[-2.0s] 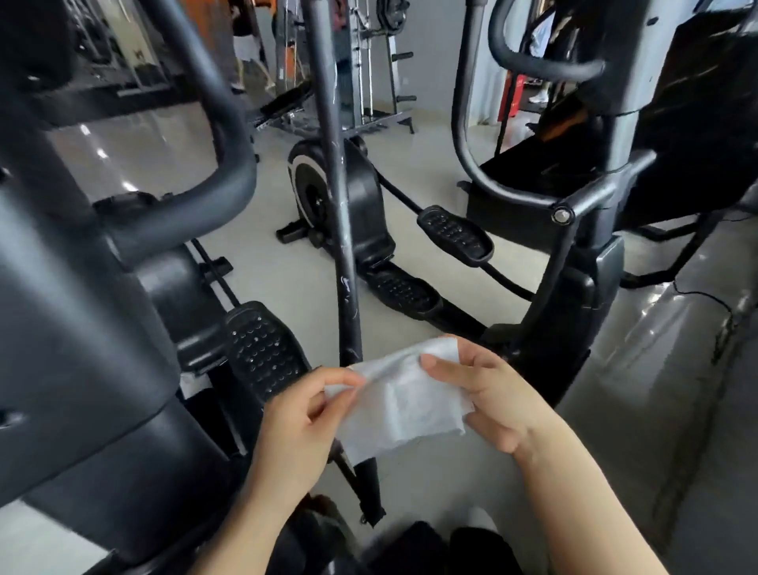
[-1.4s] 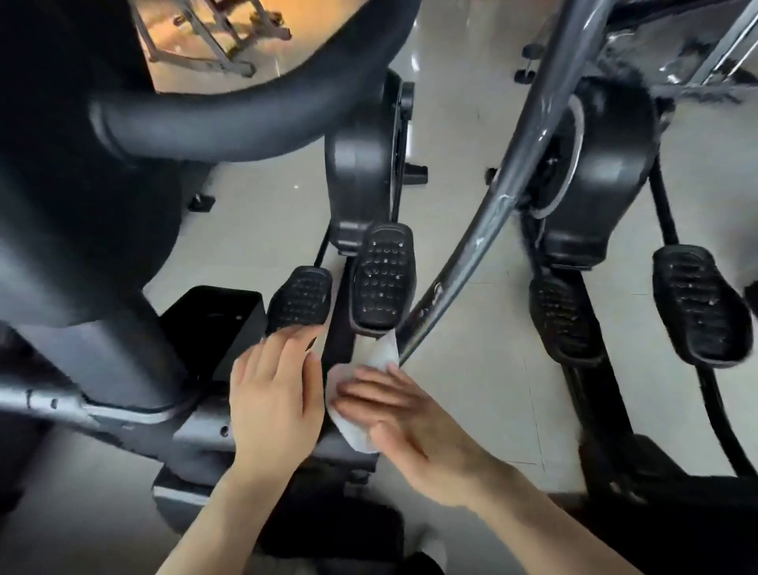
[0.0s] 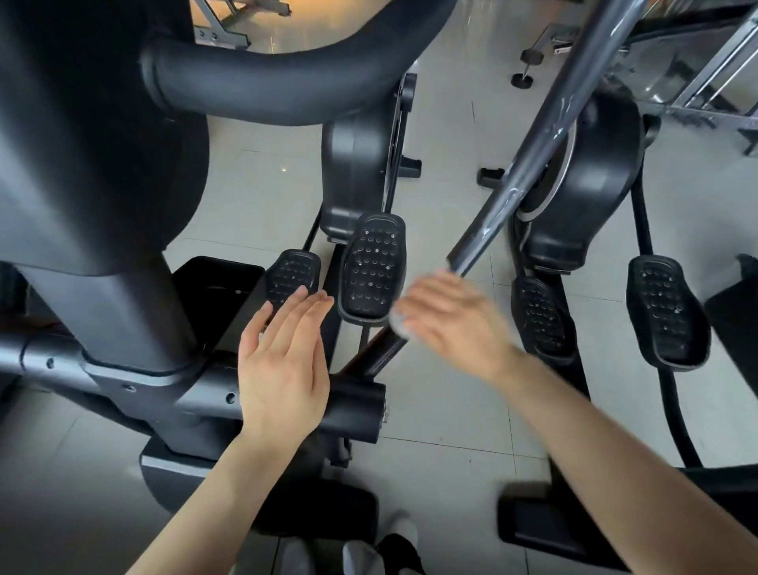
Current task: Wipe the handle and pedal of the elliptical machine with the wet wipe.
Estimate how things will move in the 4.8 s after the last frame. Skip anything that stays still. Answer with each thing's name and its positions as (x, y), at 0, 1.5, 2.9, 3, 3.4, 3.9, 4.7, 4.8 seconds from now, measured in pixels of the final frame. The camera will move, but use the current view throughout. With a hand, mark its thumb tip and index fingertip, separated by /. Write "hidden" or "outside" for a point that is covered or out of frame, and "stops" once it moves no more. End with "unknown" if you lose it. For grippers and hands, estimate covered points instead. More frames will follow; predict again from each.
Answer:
white wet wipe: (400, 320) (557, 86) (611, 24) outside outside (597, 36) (488, 214) (486, 219)
left hand: (301, 328)/(320, 300) (385, 52)/outside (367, 63)/outside (367, 63)/outside (368, 64)/outside (378, 60)/outside (378, 68)/outside (378, 67)/outside
right hand: (403, 312)/(401, 308) (543, 160)/(529, 107) (590, 74)/(591, 47) (616, 15)/outside outside (558, 58)/(564, 7) (476, 205)/(488, 197) (475, 207)/(486, 192)

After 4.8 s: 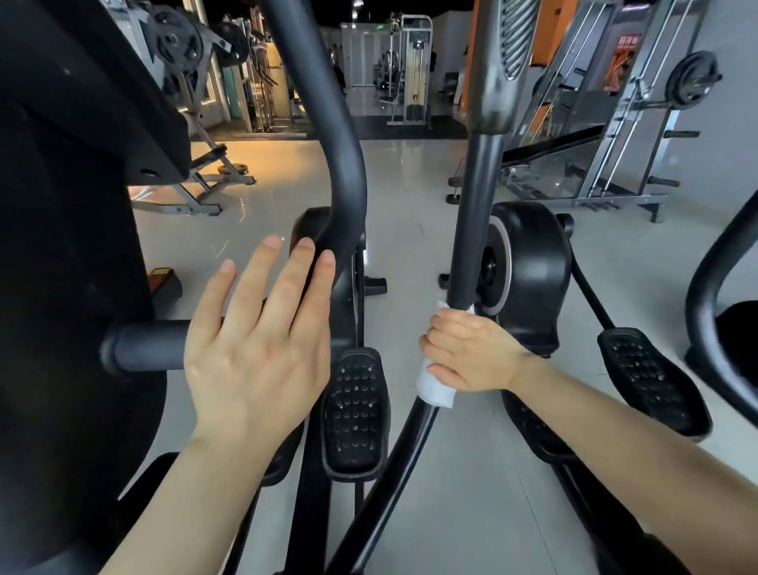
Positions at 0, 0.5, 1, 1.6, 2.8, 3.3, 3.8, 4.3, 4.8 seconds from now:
white wet wipe: (439, 362) (462, 204) (436, 350) (458, 226) (414, 415) (371, 513) (425, 447) (477, 394) (403, 463)
left hand: (305, 299)/(311, 252) (317, 303)/(312, 257) (315, 297)/(308, 252) (314, 298)/(305, 255) (338, 496)/(341, 437) (310, 557)/(300, 496) (377, 479)/(369, 451) (432, 398)/(443, 406) (366, 536)/(374, 517)
right hand: (426, 355)/(433, 335) (452, 199)/(456, 186) (433, 349)/(431, 326) (435, 241)/(453, 225) (411, 433)/(407, 419) (337, 549)/(335, 571) (445, 416)/(403, 415) (490, 357)/(456, 375) (411, 433)/(384, 430)

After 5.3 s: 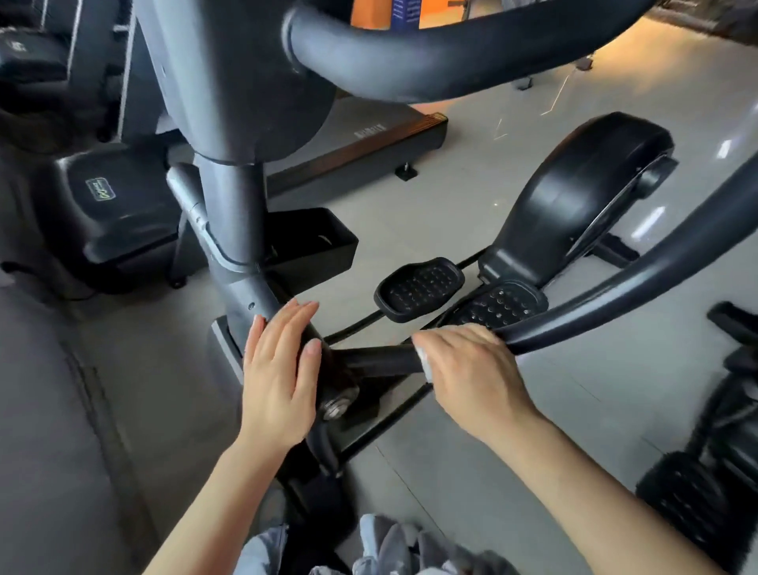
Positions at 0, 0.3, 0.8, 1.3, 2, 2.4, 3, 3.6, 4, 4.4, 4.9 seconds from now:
white wet wipe: (426, 362) (389, 358) (619, 290) (661, 245) (511, 331) outside (686, 266) (729, 231) (596, 308) (550, 336) (439, 364)
left hand: (306, 336)/(312, 305) (307, 342)/(320, 304) (357, 325)/(376, 303) (475, 90)/outside (481, 91)/outside (576, 225)/(628, 174) (553, 291)/(578, 240) (610, 320)/(596, 277) (527, 342)/(525, 317) (420, 356)/(414, 332) (369, 333)/(371, 310)
right hand: (444, 350)/(431, 366) (395, 353)/(386, 352) (614, 305)/(603, 282) (658, 279)/(617, 274) (504, 343)/(483, 334) outside (679, 272)/(753, 239) (729, 252)/outside (620, 320)/(620, 307) (584, 347)/(574, 329) (457, 349)/(441, 348)

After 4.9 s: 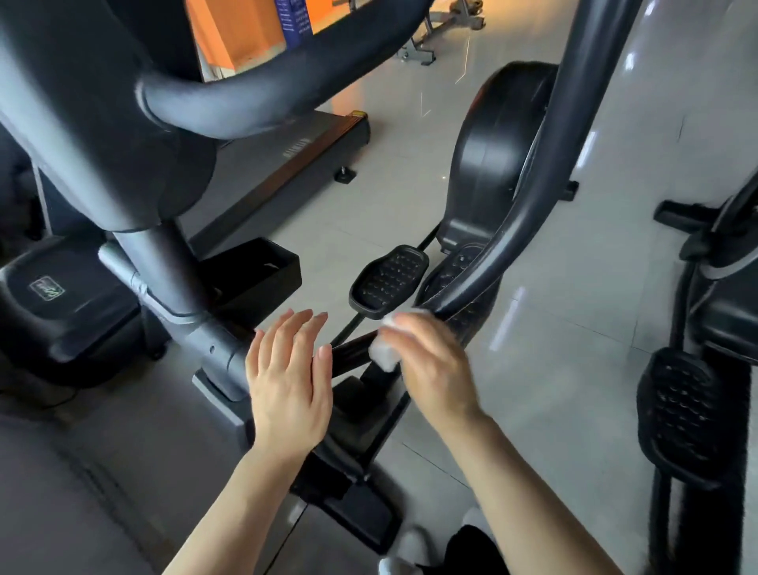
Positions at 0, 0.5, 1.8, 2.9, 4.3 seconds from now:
white wet wipe: (391, 344) (457, 273) (580, 260) (444, 139) (382, 333)
left hand: (316, 338)/(317, 317) (296, 346)/(303, 324) (583, 264)/(569, 250) (457, 135)/(447, 134) (624, 90)/(545, 160)
right hand: (402, 324)/(390, 329) (491, 253)/(495, 268) (577, 243)/(580, 245) (426, 141)/(424, 141) (386, 321)/(401, 351)

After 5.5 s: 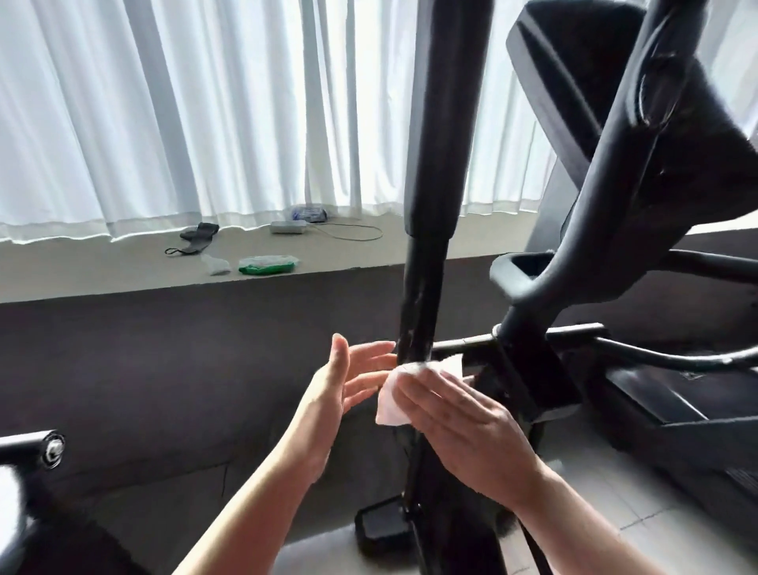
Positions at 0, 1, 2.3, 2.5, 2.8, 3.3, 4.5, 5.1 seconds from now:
white wet wipe: (412, 389) (410, 324) (389, 416) (403, 335) (394, 384) (396, 503) (409, 318) (402, 358)
left hand: (343, 331)/(395, 344) (333, 355)/(385, 372) (319, 382)/(361, 378) (324, 395)/(369, 392) (316, 388)/(360, 401) (353, 479)/(364, 478) (360, 303)/(360, 277) (310, 363)/(340, 367)
right hand: (421, 398)/(395, 375) (428, 327)/(399, 303) (410, 406)/(392, 399) (413, 323)/(398, 317) (408, 380)/(389, 375) (403, 479)/(409, 482) (403, 312)/(391, 260) (395, 404)/(385, 365)

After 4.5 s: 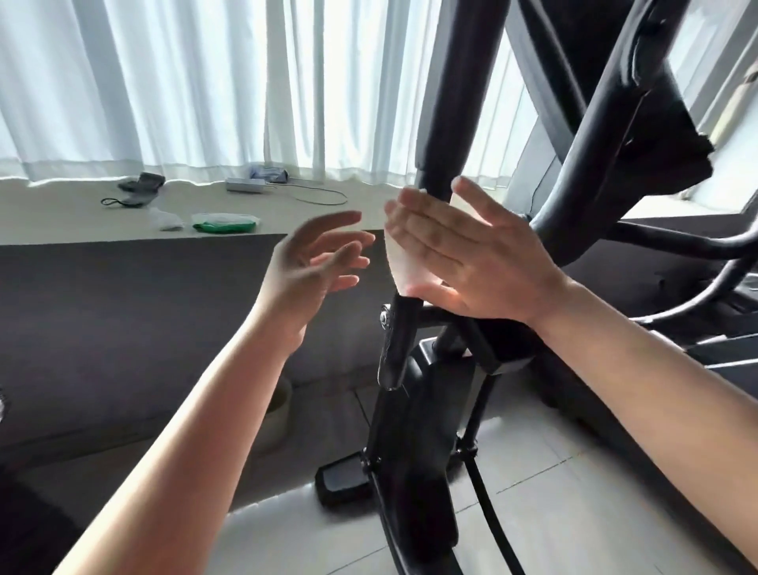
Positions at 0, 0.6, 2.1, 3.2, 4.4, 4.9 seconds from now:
white wet wipe: (410, 257) (391, 303) (388, 360) (410, 296) (286, 350) (330, 297)
left hand: (361, 241)/(363, 215) (304, 303)/(331, 309) (394, 360)/(395, 348) (348, 368)/(362, 342) (280, 341)/(286, 333) (334, 291)/(347, 284)
right hand: (403, 251)/(396, 199) (383, 345)/(373, 309) (404, 370)/(382, 354) (413, 315)/(423, 282) (277, 348)/(284, 350) (325, 291)/(331, 291)

